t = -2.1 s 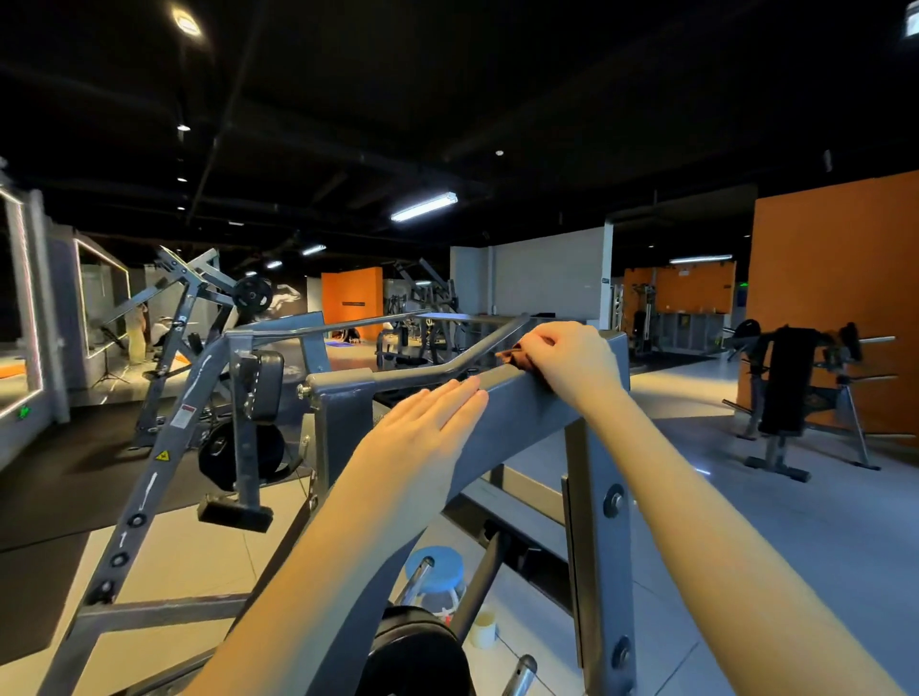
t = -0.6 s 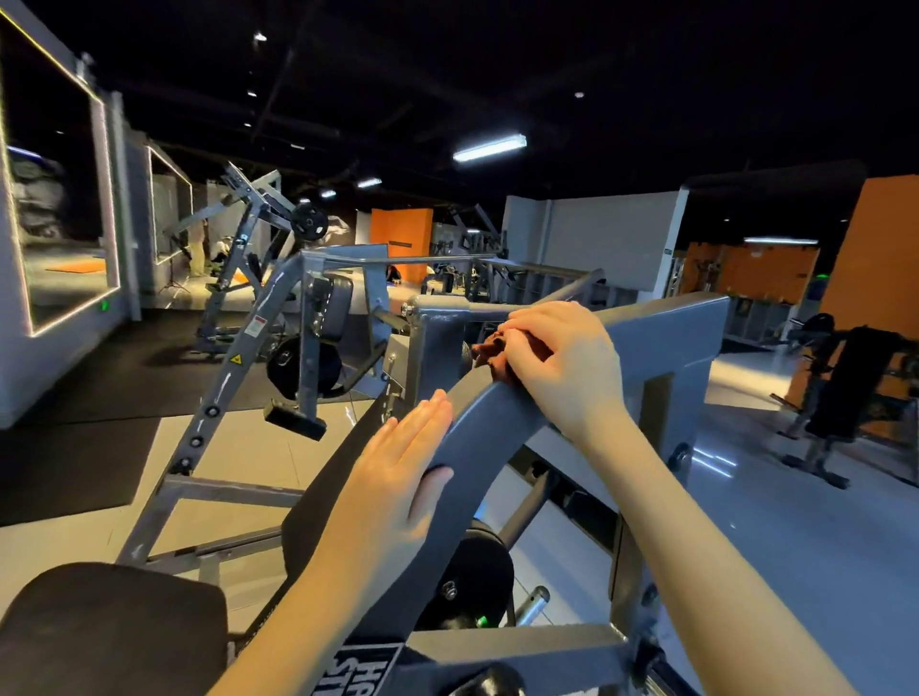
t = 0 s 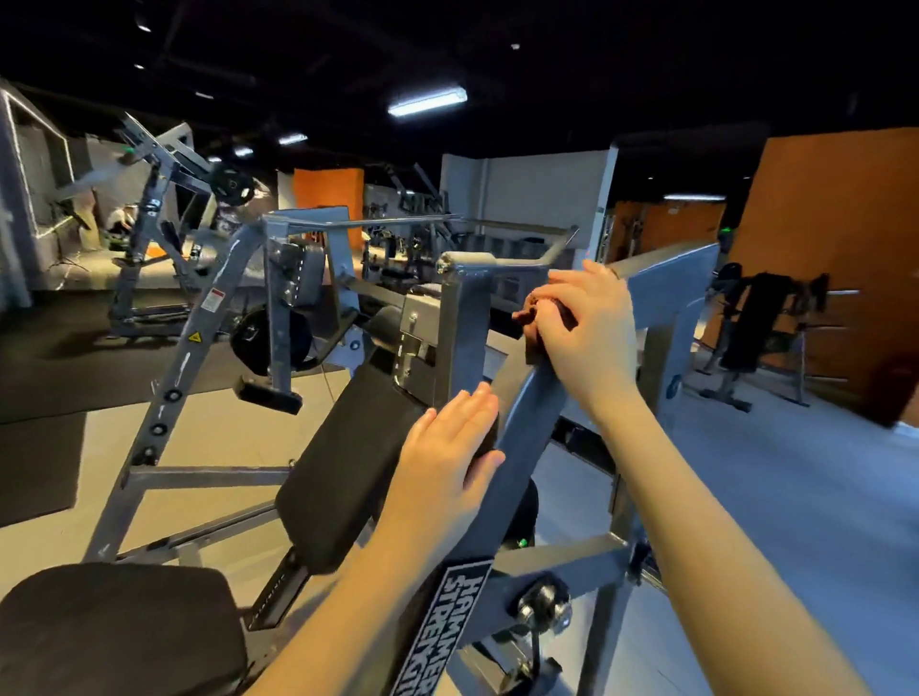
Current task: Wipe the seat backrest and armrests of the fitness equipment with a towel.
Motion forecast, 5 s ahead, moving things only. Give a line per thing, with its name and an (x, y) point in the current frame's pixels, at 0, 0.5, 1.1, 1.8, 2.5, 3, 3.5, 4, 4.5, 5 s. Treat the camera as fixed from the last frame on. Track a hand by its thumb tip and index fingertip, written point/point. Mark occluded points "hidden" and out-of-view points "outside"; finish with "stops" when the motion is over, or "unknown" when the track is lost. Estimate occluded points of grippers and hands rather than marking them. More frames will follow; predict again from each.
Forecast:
brown towel: (537, 319) (515, 351) (501, 363) (477, 428) (463, 446) (453, 482) (426, 544) (417, 594) (419, 621) outside
left hand: (499, 452)/(498, 392) (457, 500)/(473, 444) (441, 497)/(454, 448) (409, 496)/(448, 487) (391, 591)/(418, 535) (367, 621)/(408, 571) (370, 642)/(409, 580) (359, 661)/(378, 604) unknown
right hand: (547, 299)/(531, 305) (508, 358)/(507, 346) (502, 360)/(504, 326) (473, 449)/(489, 397) (460, 461)/(471, 411) (445, 505)/(478, 455) (412, 568)/(443, 514) (415, 614)/(441, 565) (415, 639)/(452, 614) outside

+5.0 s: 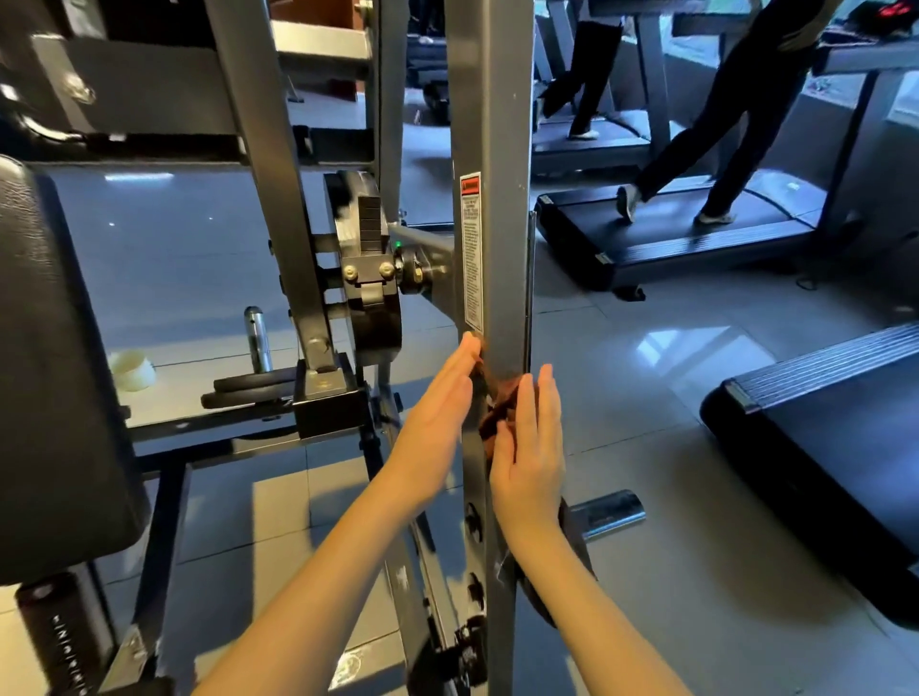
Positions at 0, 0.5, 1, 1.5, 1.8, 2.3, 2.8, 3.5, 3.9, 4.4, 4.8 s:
brown towel: (503, 413) (502, 445) (502, 449) (499, 504) (498, 519) (526, 554) (524, 579) (495, 567) (491, 539) (488, 545) (490, 561)
left hand: (467, 364)/(474, 336) (477, 418)/(471, 374) (479, 452)/(473, 403) (483, 472)/(474, 420) (484, 489)/(474, 438) (482, 523)/(476, 474) (480, 545)/(475, 502) (468, 540)/(475, 501) (465, 531)/(478, 504) (460, 545)/(476, 505) (465, 562)/(467, 514)
right hand: (509, 415)/(535, 368) (499, 447)/(540, 400) (487, 455)/(538, 413) (483, 517)/(528, 469) (483, 524)/(524, 483) (487, 579)/(496, 551) (481, 622)/(488, 586) (488, 566)/(509, 531) (495, 538)/(512, 502) (489, 545)/(506, 513) (487, 561)/(507, 536)

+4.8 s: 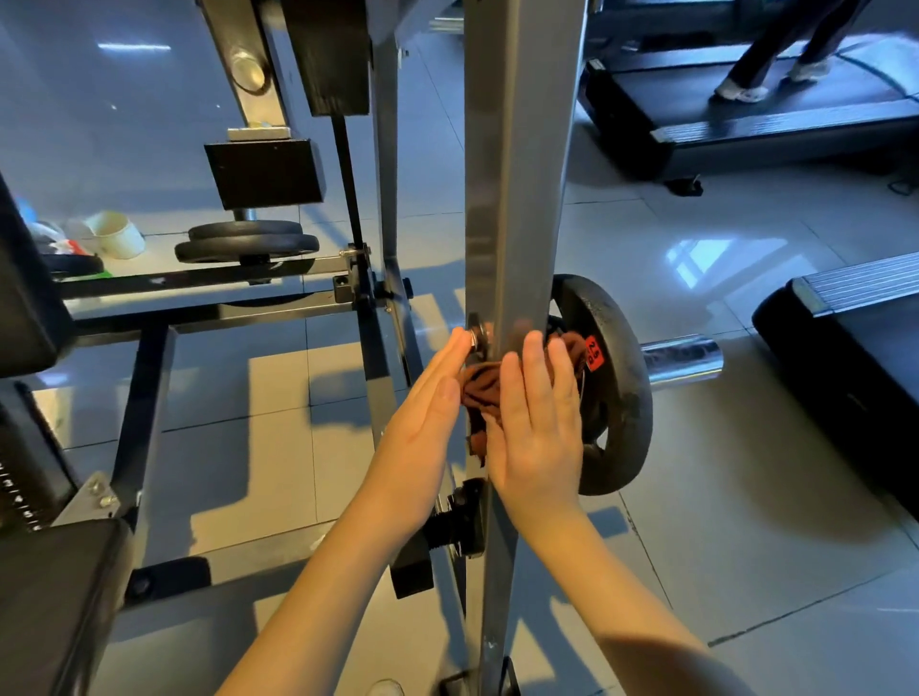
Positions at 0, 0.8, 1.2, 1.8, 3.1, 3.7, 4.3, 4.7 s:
brown towel: (495, 387) (496, 453) (488, 461) (484, 527) (479, 571) (491, 549) stops
left hand: (456, 379)/(465, 326) (433, 533)/(422, 477) (428, 527)/(424, 489) (435, 544)/(423, 504) (435, 537)/(426, 499) (429, 542)/(431, 511) (427, 535)/(419, 532) (446, 573)/(423, 516)
right hand: (492, 394)/(525, 346) (487, 462)/(504, 425) (493, 463)/(506, 422) (483, 536)/(497, 500) (486, 576)/(497, 544) (498, 557)/(519, 518) (496, 556)/(525, 529) (497, 561)/(512, 521)

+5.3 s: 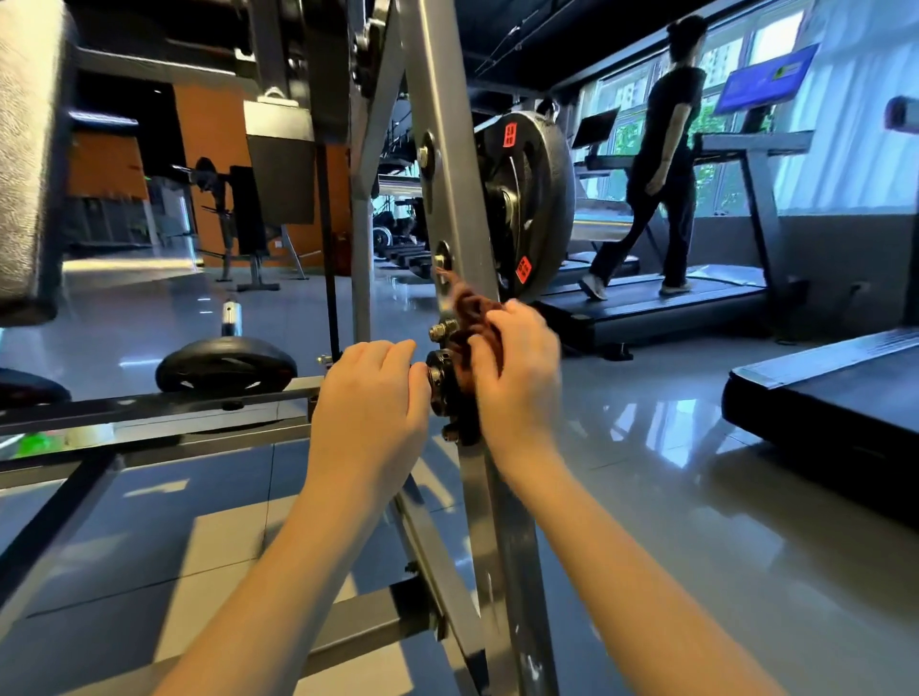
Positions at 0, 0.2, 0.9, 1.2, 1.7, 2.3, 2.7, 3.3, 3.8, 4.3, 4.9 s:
brown towel: (474, 327) (473, 359) (451, 257) (440, 220) (439, 210) (454, 190) (463, 193) (457, 158) (457, 161) (464, 221) (473, 316)
left hand: (414, 358)/(407, 359) (415, 354)/(410, 369) (425, 336)/(410, 320) (430, 331)/(411, 321) (424, 340)/(409, 320) (422, 340)/(412, 329) (421, 339)/(415, 330) (422, 341)/(413, 332) (423, 342)/(412, 333) (422, 339)/(414, 337) (421, 352)/(410, 333)
right hand: (488, 332)/(497, 310) (481, 370)/(495, 333) (457, 269)/(474, 224) (451, 225)/(469, 177) (447, 222)/(464, 169) (467, 186)/(476, 173) (470, 213)/(481, 190) (451, 178)/(472, 136) (451, 194)/(471, 142) (467, 255)/(477, 216) (478, 345)/(485, 301)

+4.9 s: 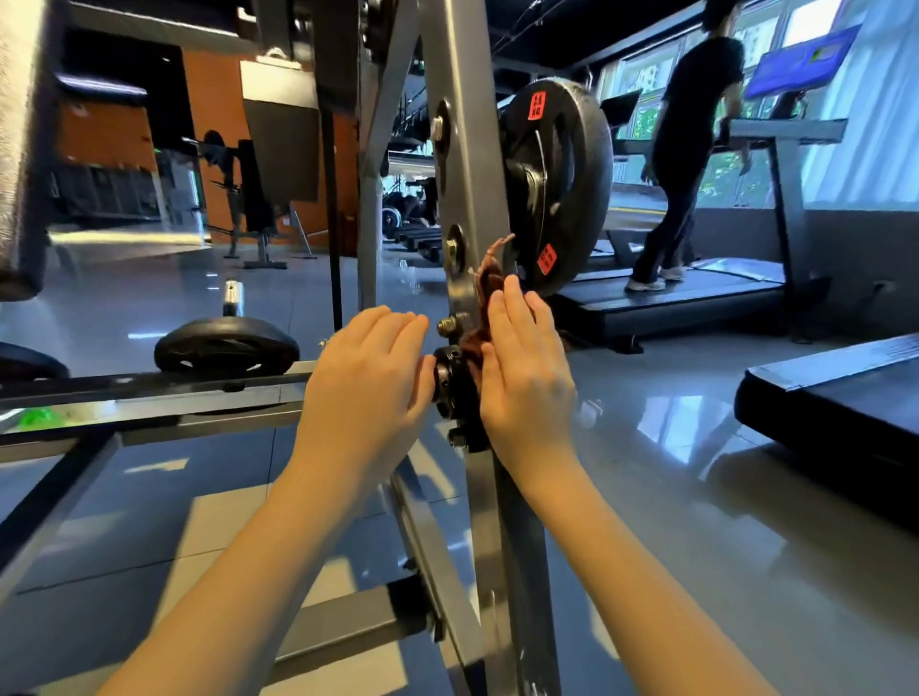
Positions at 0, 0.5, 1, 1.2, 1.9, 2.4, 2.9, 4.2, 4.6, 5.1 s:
brown towel: (487, 309) (496, 397) (511, 495) (521, 536) (518, 531) (521, 579) (525, 627) outside outside outside
left hand: (428, 348)/(416, 325) (434, 403)/(412, 334) (487, 508)/(479, 444) (496, 548)/(487, 472) (490, 600)/(497, 536) unknown
right hand: (491, 342)/(500, 292) (502, 428)/(510, 374) (518, 529)/(533, 467) (526, 574)/(540, 509) (526, 563)/(539, 503) unknown

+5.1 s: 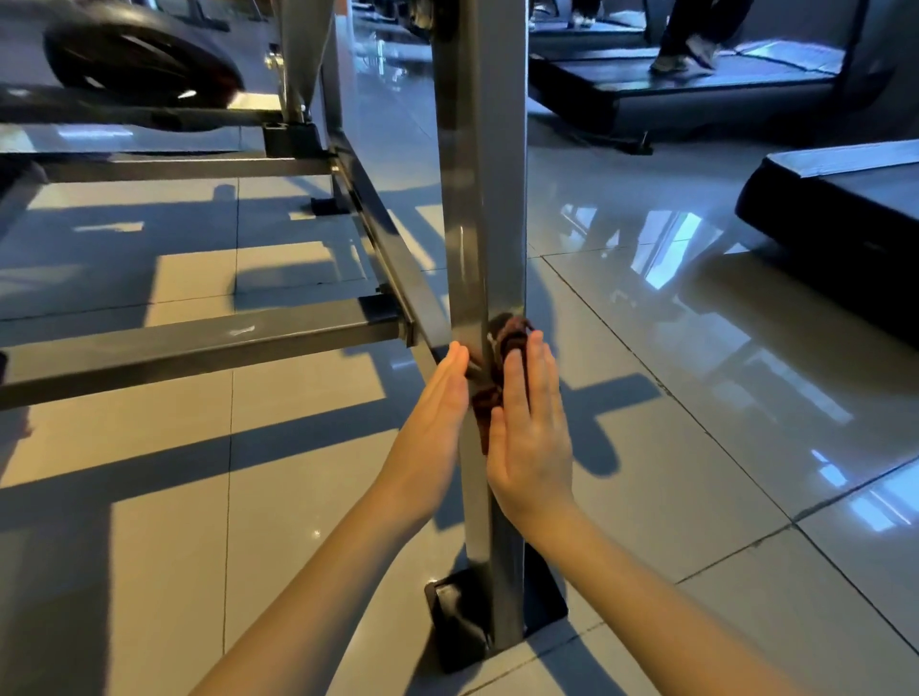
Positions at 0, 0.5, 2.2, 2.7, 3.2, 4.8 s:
brown towel: (503, 366) (506, 366) hidden hidden (492, 270) (490, 241)
left hand: (462, 369)/(464, 336) (464, 392)/(466, 355) unknown

